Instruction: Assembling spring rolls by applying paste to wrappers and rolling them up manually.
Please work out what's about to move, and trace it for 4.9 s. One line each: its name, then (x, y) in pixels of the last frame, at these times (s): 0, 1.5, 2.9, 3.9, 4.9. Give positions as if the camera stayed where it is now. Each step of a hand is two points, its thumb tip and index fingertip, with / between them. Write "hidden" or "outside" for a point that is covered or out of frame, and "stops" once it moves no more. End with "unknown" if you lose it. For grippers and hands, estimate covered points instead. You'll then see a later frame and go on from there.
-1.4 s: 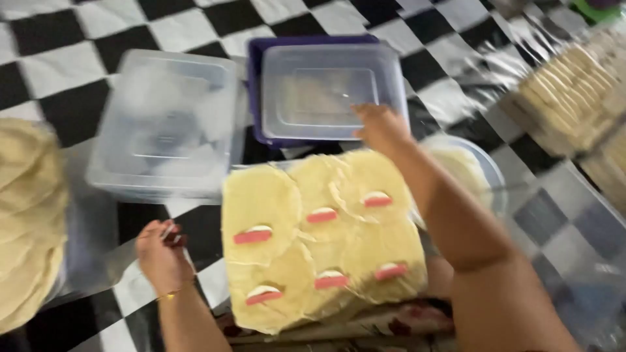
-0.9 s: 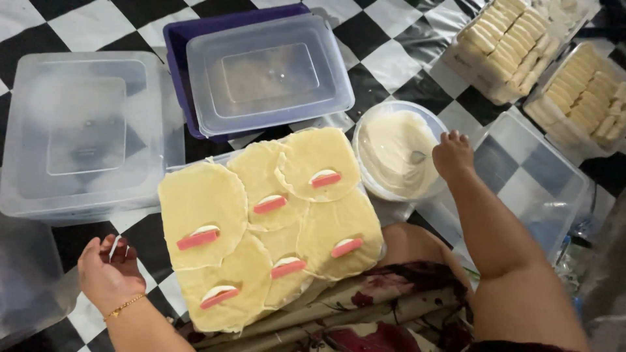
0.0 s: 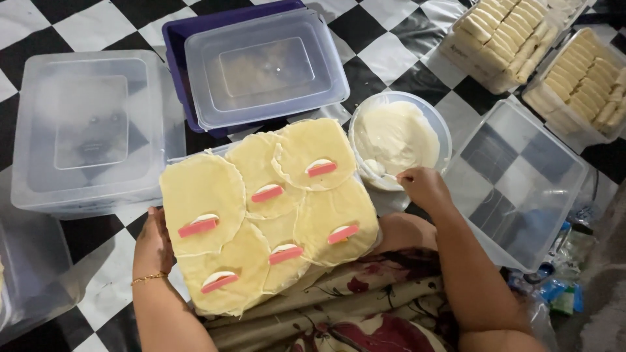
metal spoon: (384, 174) (366, 154) (386, 175) (392, 154) (300, 174)
left hand: (152, 209)/(175, 206) (157, 206)/(166, 208) (159, 208)/(163, 213) (111, 254)/(108, 255) (116, 235)/(119, 239)
right hand: (404, 179)/(400, 179) (383, 167)/(380, 169) (406, 191)/(407, 185) (408, 159)/(405, 160) (323, 187)/(317, 186)

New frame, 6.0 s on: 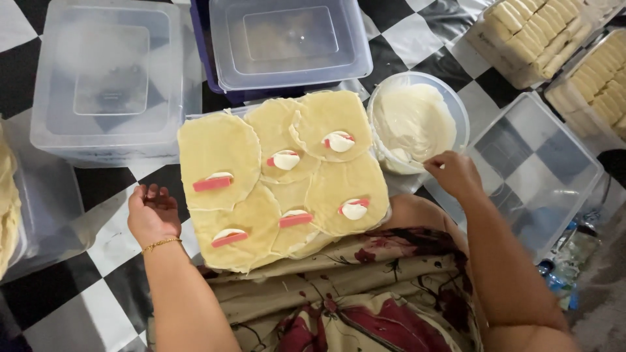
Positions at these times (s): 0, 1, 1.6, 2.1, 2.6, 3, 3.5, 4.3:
metal spoon: (416, 162) (318, 210) (423, 167) (402, 156) (228, 179) (259, 154) (429, 150) (391, 157)
right hand: (427, 168)/(430, 168) (342, 215)/(338, 214) (435, 162)/(434, 162) (419, 164)/(421, 164) (256, 179)/(248, 175) (291, 159)/(288, 154) (448, 149)/(448, 154) (410, 165)/(413, 163)

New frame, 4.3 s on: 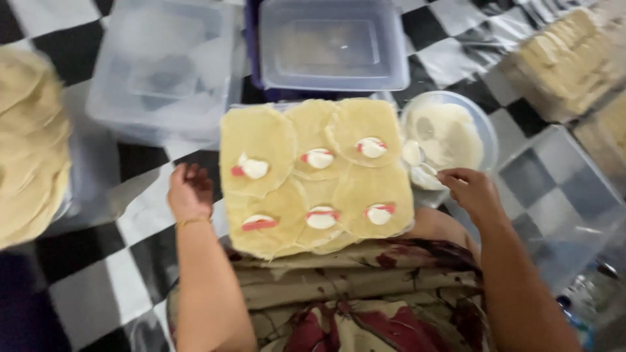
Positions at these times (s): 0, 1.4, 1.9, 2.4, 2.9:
metal spoon: (426, 168) (460, 167) (459, 174) (462, 179) (462, 179)
left hand: (180, 163)/(182, 168) (176, 164)/(182, 165) (181, 169)/(186, 168) (184, 167)/(189, 165) (196, 165)/(201, 169)
right hand: (443, 179)/(446, 177) (474, 173)/(472, 167) (463, 181)/(471, 177) (461, 181)/(483, 178) (469, 179)/(490, 178)

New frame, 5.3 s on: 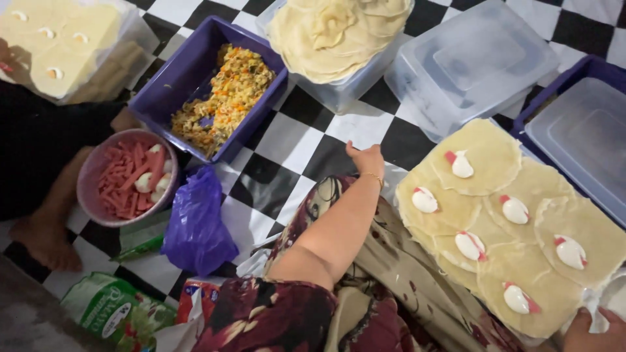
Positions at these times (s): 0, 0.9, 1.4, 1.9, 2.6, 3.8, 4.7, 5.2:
right hand: (584, 315)/(598, 315) (581, 330)/(600, 329) (593, 350)/(611, 348) (583, 343)/(600, 341) (587, 340)/(602, 339) (581, 333)/(596, 332) (600, 332)/(617, 331) unknown

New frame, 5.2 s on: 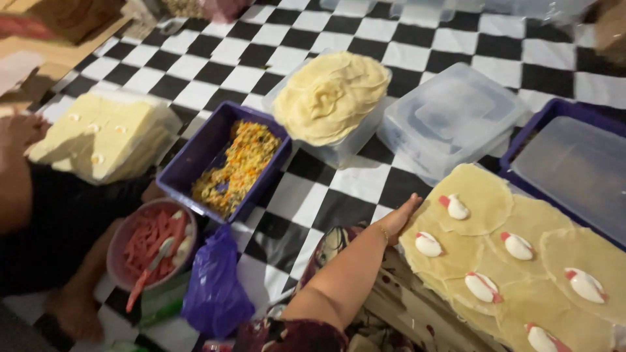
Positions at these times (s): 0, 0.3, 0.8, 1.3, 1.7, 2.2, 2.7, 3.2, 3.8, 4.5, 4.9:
left hand: (412, 193)/(418, 199) (416, 198)/(427, 218) (410, 199)/(425, 216) (424, 203)/(415, 201) (435, 197)/(428, 197) (438, 204)/(434, 201) (435, 197)/(430, 195) (427, 191)/(422, 199) (430, 186)/(427, 183) (445, 217)/(457, 201) (446, 215)/(460, 194)

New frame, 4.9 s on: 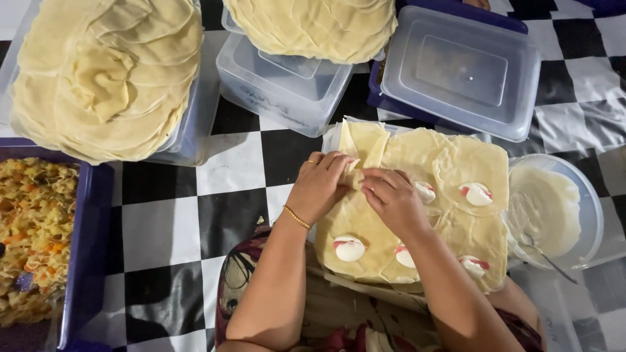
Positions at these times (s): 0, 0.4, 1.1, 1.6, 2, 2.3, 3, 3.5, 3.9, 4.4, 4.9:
spring roll wrapper with filling: (362, 156) (362, 157) (360, 155) (363, 144) (367, 147) (366, 146) (370, 131) (369, 148) (363, 146) (402, 219) (603, 277)
left hand: (347, 192)/(352, 164) (350, 183)/(350, 172) (352, 161)/(345, 154) (349, 145)/(348, 136) (351, 161)/(358, 140) (350, 157)/(355, 142) (356, 142)/(362, 117) (354, 117)/(382, 130) (321, 123)/(372, 125) (377, 172)/(446, 204) outside/(464, 335)
right hand: (365, 188)/(363, 182) (362, 193)/(366, 173) (370, 168)/(367, 161) (381, 153)/(379, 146) (376, 164)/(373, 143) (377, 159)/(374, 143) (384, 145)/(382, 123) (376, 132)/(380, 110) (356, 183)/(383, 117) (428, 232)/(422, 209) (590, 284)/(604, 276)

